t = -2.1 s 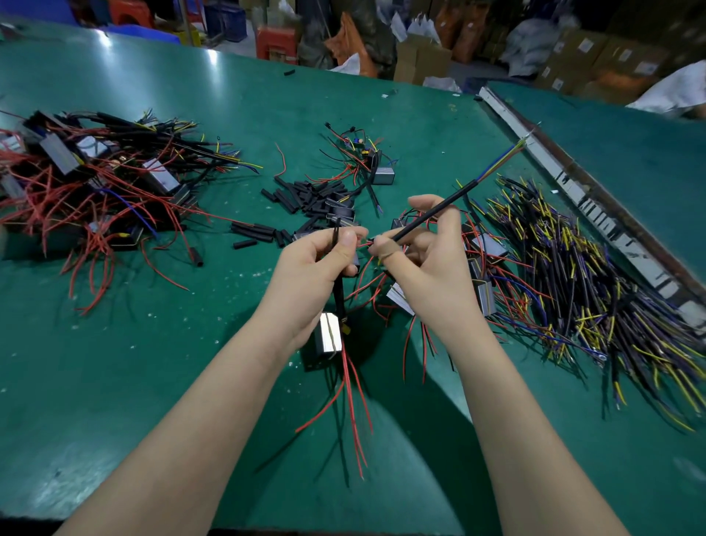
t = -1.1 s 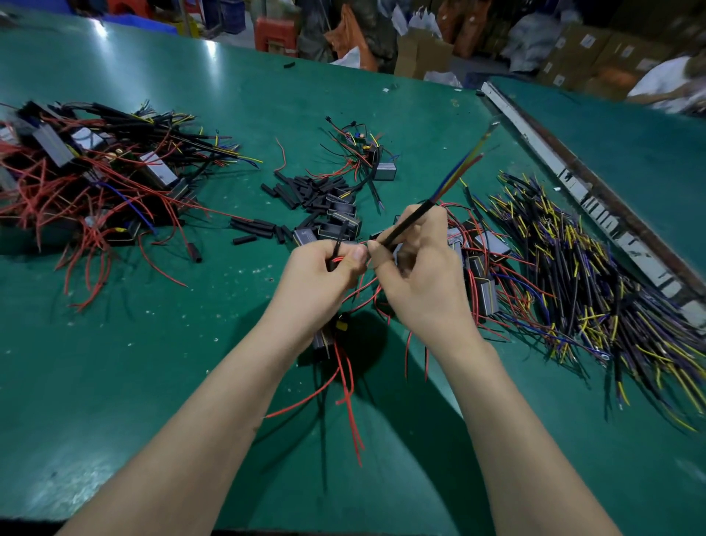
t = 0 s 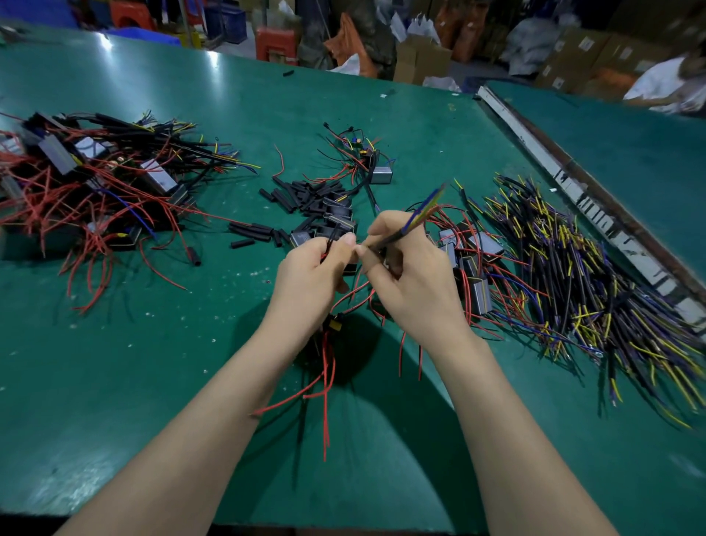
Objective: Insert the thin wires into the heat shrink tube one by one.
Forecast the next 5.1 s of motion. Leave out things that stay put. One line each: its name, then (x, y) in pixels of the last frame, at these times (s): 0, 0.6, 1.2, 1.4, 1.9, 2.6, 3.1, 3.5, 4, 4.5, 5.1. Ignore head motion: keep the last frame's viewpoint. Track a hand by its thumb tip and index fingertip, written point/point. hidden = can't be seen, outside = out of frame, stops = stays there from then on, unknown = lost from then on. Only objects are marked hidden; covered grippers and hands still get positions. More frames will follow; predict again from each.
black sleeved cable with yellow and blue wires: (404, 230) (447, 200) (431, 213) (420, 228) (442, 215) (449, 207) (464, 241) (461, 221) (465, 219) (465, 210) (455, 206)
left hand: (349, 232)/(348, 269) (359, 248)/(359, 238) (351, 235)/(356, 249) (356, 234)/(364, 249) (358, 232)/(358, 261) (351, 242)/(353, 255) (360, 241)/(358, 262) (345, 226)/(363, 244) (361, 243)/(367, 241) stops
right hand: (362, 248)/(370, 233) (375, 240)/(400, 215) (368, 241)/(380, 213) (371, 243)/(378, 214) (370, 236)/(383, 209) (369, 239)/(389, 212) (366, 243)/(366, 240) (370, 235)/(370, 238) (371, 235)/(369, 240) (375, 232)/(370, 240) (374, 225)/(370, 250)

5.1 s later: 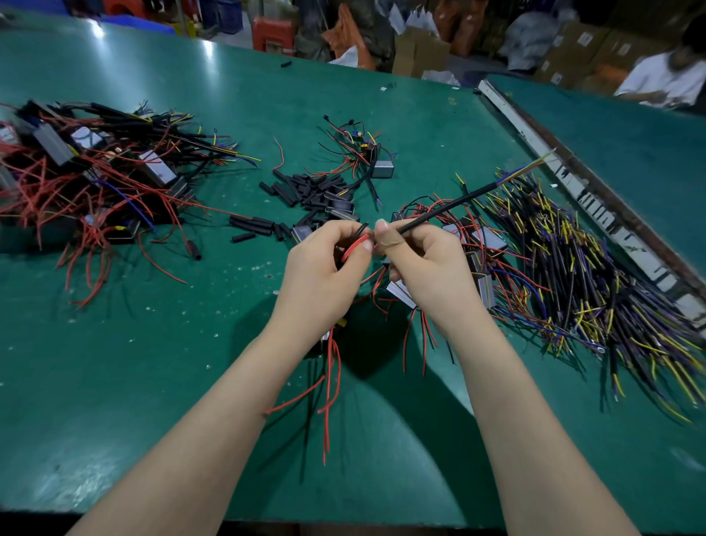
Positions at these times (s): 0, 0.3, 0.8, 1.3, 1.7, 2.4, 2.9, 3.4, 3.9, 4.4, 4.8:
black sleeved cable with yellow and blue wires: (460, 201) (463, 204) (459, 192) (480, 191) (486, 183) (497, 168) (498, 162) (502, 170) (489, 183) (490, 183) (495, 191)
small silver module with red and black wires: (328, 336) (326, 335) (324, 327) (321, 313) (332, 313) (365, 333) (354, 330) (353, 327) (327, 346) stops
left hand: (367, 239)/(373, 234) (373, 237)/(371, 232) (379, 261)/(365, 248) (358, 262)/(352, 261) (382, 246)/(370, 240) (389, 249)/(391, 245) (394, 247)/(386, 245) (381, 240)/(375, 240) (364, 236)/(365, 229) (365, 241)/(367, 231) (364, 244)/(364, 235)
right hand: (378, 219)/(373, 244) (394, 210)/(374, 228) (405, 203)/(391, 219) (409, 201)/(395, 219) (424, 188)/(396, 211) (428, 187)/(407, 218) (420, 192)/(406, 221) (416, 200)/(414, 190) (391, 225)/(392, 219) (387, 220)/(410, 207) (385, 216)/(412, 207)

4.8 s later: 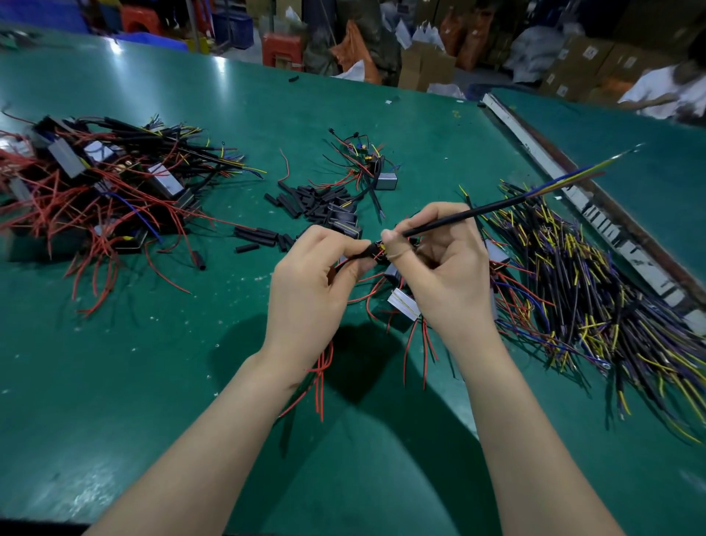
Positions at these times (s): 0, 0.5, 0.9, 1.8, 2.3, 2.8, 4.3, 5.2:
black sleeved cable with yellow and blue wires: (496, 206) (495, 227) (486, 239) (474, 196) (476, 193) (487, 215) (493, 209) (482, 188)
small silver module with red and black wires: (324, 354) (324, 351) (321, 360) (313, 366) (314, 360) (320, 360) (320, 359) (317, 365)
left hand: (366, 256)/(366, 247) (364, 259)/(366, 252) (365, 258)/(364, 257) (362, 269)/(362, 268) (355, 258)/(354, 261) (363, 264)/(363, 256) (366, 258)/(369, 250) (368, 254)/(368, 248)
right hand: (387, 228)/(414, 220) (381, 227)/(406, 217) (382, 229)/(399, 228) (383, 237)/(402, 222) (383, 236)/(403, 219) (384, 248)/(406, 220) (392, 244)/(410, 212) (388, 222)/(416, 214)

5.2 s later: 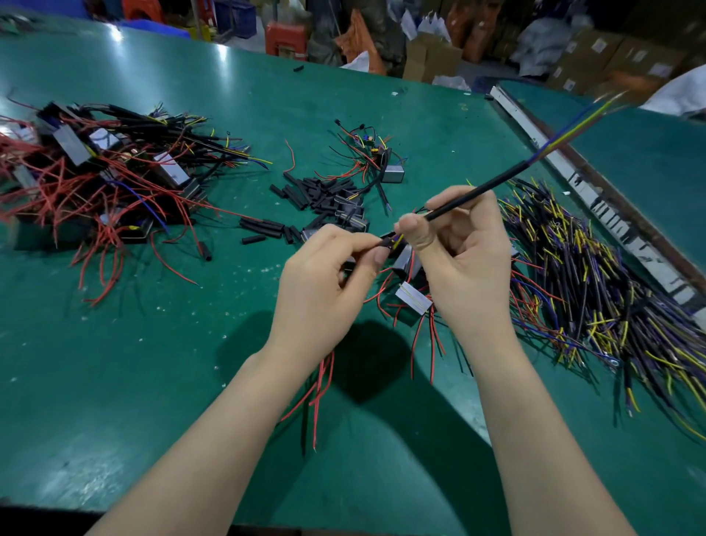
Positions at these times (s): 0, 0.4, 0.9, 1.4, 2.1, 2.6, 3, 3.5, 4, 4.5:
black sleeved cable with yellow and blue wires: (499, 180) (488, 183) (485, 191) (467, 202) (500, 202) (504, 206) (495, 229) (481, 254) (500, 259) (492, 263)
small silver module with red and black wires: (327, 358) (321, 364) (320, 357) (319, 357) (305, 367) (306, 365) (303, 365) (304, 374) (300, 355) (300, 356)
left hand: (378, 247)/(378, 241) (381, 251)/(381, 245) (377, 246)/(376, 242) (374, 237)/(377, 236) (373, 251)/(377, 240) (379, 238)/(386, 231) (374, 239)/(380, 242) (354, 232)/(361, 238) (372, 247)/(375, 225) (366, 243)/(369, 224)
right hand: (400, 214)/(430, 206) (393, 222)/(420, 214) (421, 204)/(415, 218) (417, 209)/(411, 229) (436, 198)/(448, 236) (421, 204)/(437, 244) (406, 217)/(415, 226) (377, 237)/(378, 247) (387, 240)/(386, 241) (385, 237)/(382, 240)

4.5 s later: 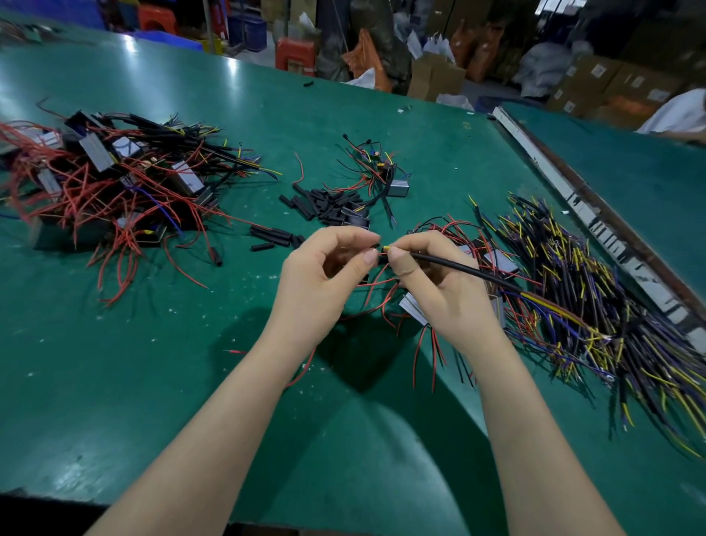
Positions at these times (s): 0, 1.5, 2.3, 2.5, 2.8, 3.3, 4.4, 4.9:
black sleeved cable with yellow and blue wires: (494, 279) (504, 261) (505, 268) (503, 268) (507, 273) (489, 289) (491, 233) (489, 236)
small silver module with red and black wires: (308, 361) (304, 382) (303, 378) (304, 380) (303, 382) (301, 373) stops
left hand: (374, 255)/(378, 238) (381, 262)/(389, 257) (377, 256)/(388, 249) (382, 257)/(394, 247) (378, 258)/(389, 252) (370, 251)/(380, 255) (380, 250)/(382, 244) (362, 245)/(370, 240)
right hand: (393, 250)/(389, 252) (389, 255)/(385, 260) (388, 265)/(387, 265) (387, 266)/(386, 266) (391, 260)/(386, 249) (386, 268)/(382, 252) (390, 245)/(382, 253) (388, 246)/(381, 252)

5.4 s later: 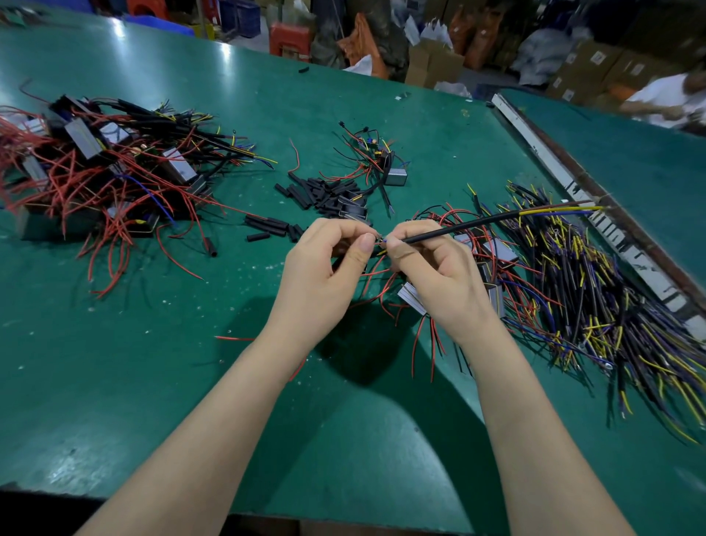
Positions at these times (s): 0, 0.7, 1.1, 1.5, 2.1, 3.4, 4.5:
black sleeved cable with yellow and blue wires: (489, 219) (486, 220) (478, 224) (469, 236) (466, 243) (469, 244) (463, 237)
left hand: (369, 237)/(378, 233) (368, 243)/(373, 248) (369, 253)/(370, 257) (371, 265)/(368, 267) (355, 242)/(358, 245) (367, 248)/(376, 242) (340, 270)/(368, 271)
right hand: (387, 239)/(386, 248) (385, 243)/(385, 248) (383, 249)/(386, 255) (381, 259)/(379, 258) (373, 248)/(371, 250) (373, 253)/(374, 254) (373, 262)/(372, 270)

